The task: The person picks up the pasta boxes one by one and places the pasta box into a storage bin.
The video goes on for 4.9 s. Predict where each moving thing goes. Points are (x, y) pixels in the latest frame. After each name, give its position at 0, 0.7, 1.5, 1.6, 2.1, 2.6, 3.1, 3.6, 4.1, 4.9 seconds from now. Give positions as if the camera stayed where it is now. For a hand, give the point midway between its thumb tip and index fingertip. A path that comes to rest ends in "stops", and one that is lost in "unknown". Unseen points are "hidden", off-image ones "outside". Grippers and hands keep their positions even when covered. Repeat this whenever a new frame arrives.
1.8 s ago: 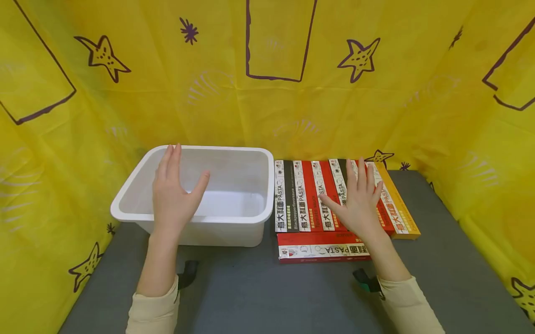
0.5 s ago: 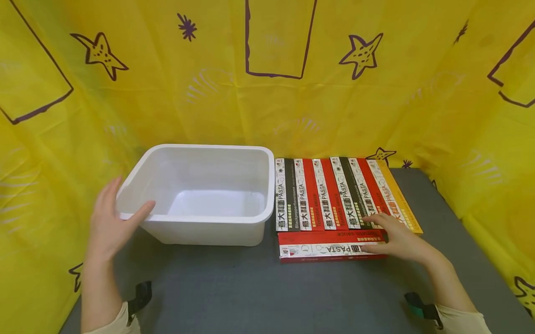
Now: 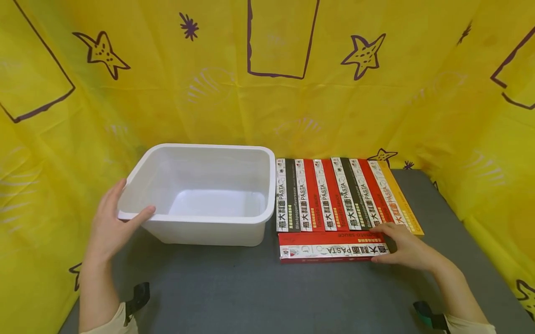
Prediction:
red pasta box: (334, 247) (335, 248) (335, 248) (335, 248) (334, 245) (335, 242) (346, 210) (342, 176) (308, 170) (273, 166)
right hand: (370, 247) (369, 252) (373, 251) (374, 248) (373, 243) (379, 237) (394, 212) (390, 184) (352, 171) (309, 159)

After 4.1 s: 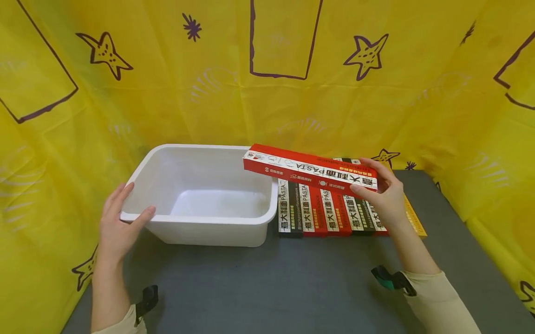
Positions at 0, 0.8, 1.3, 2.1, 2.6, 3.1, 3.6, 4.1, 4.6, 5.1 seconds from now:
red pasta box: (311, 170) (277, 166) (269, 164) (256, 169) (252, 179) (244, 182) (223, 191) (219, 201) stops
right hand: (355, 172) (312, 159) (300, 155) (287, 154) (269, 164) (266, 168) (263, 173) (276, 172) (293, 176) (309, 184)

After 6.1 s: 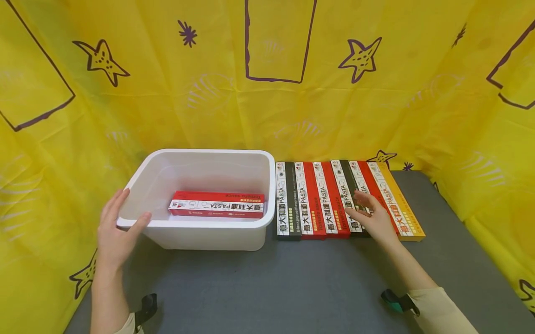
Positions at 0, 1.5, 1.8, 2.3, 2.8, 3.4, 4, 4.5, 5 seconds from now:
yellow pasta box: (395, 199) (395, 199) (394, 200) (394, 199) (396, 198) (401, 194) (405, 194) (412, 194) (413, 192)
right hand: (349, 201) (411, 222) (409, 230) (402, 234) (409, 230) (421, 219) (427, 211) (438, 211) (446, 207)

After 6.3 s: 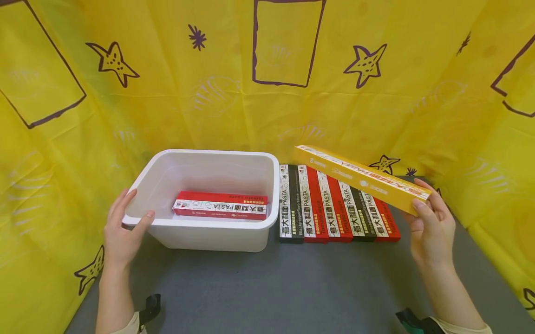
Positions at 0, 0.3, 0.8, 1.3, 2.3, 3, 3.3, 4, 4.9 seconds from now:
yellow pasta box: (363, 178) (348, 180) (322, 187) (297, 197) (266, 200) (255, 204) (252, 205) (237, 209) (216, 216)
right hand: (414, 189) (404, 188) (381, 190) (355, 191) (317, 188) (277, 189) (271, 192) (265, 200) (263, 206)

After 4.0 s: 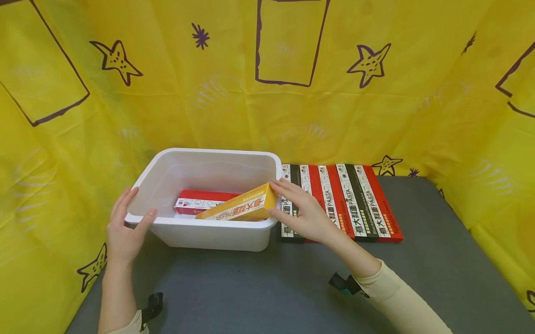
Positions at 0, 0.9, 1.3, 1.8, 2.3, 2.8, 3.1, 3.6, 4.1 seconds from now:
yellow pasta box: (239, 208) (218, 215) stops
right hand: (267, 199) (265, 205) (277, 202) (295, 201) (314, 204) (338, 205) (350, 205) (371, 209) (381, 217)

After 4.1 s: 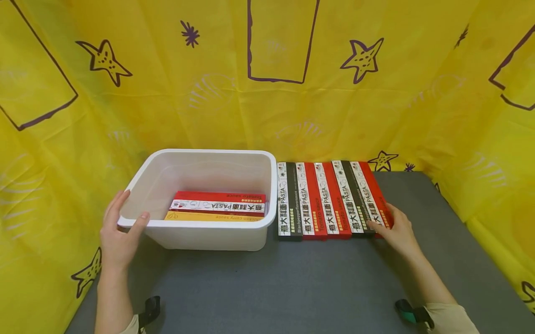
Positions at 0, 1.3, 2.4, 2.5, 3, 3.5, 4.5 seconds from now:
right hand: (378, 213) (383, 225) (383, 225) (382, 225) (384, 227) (382, 229) (396, 218)

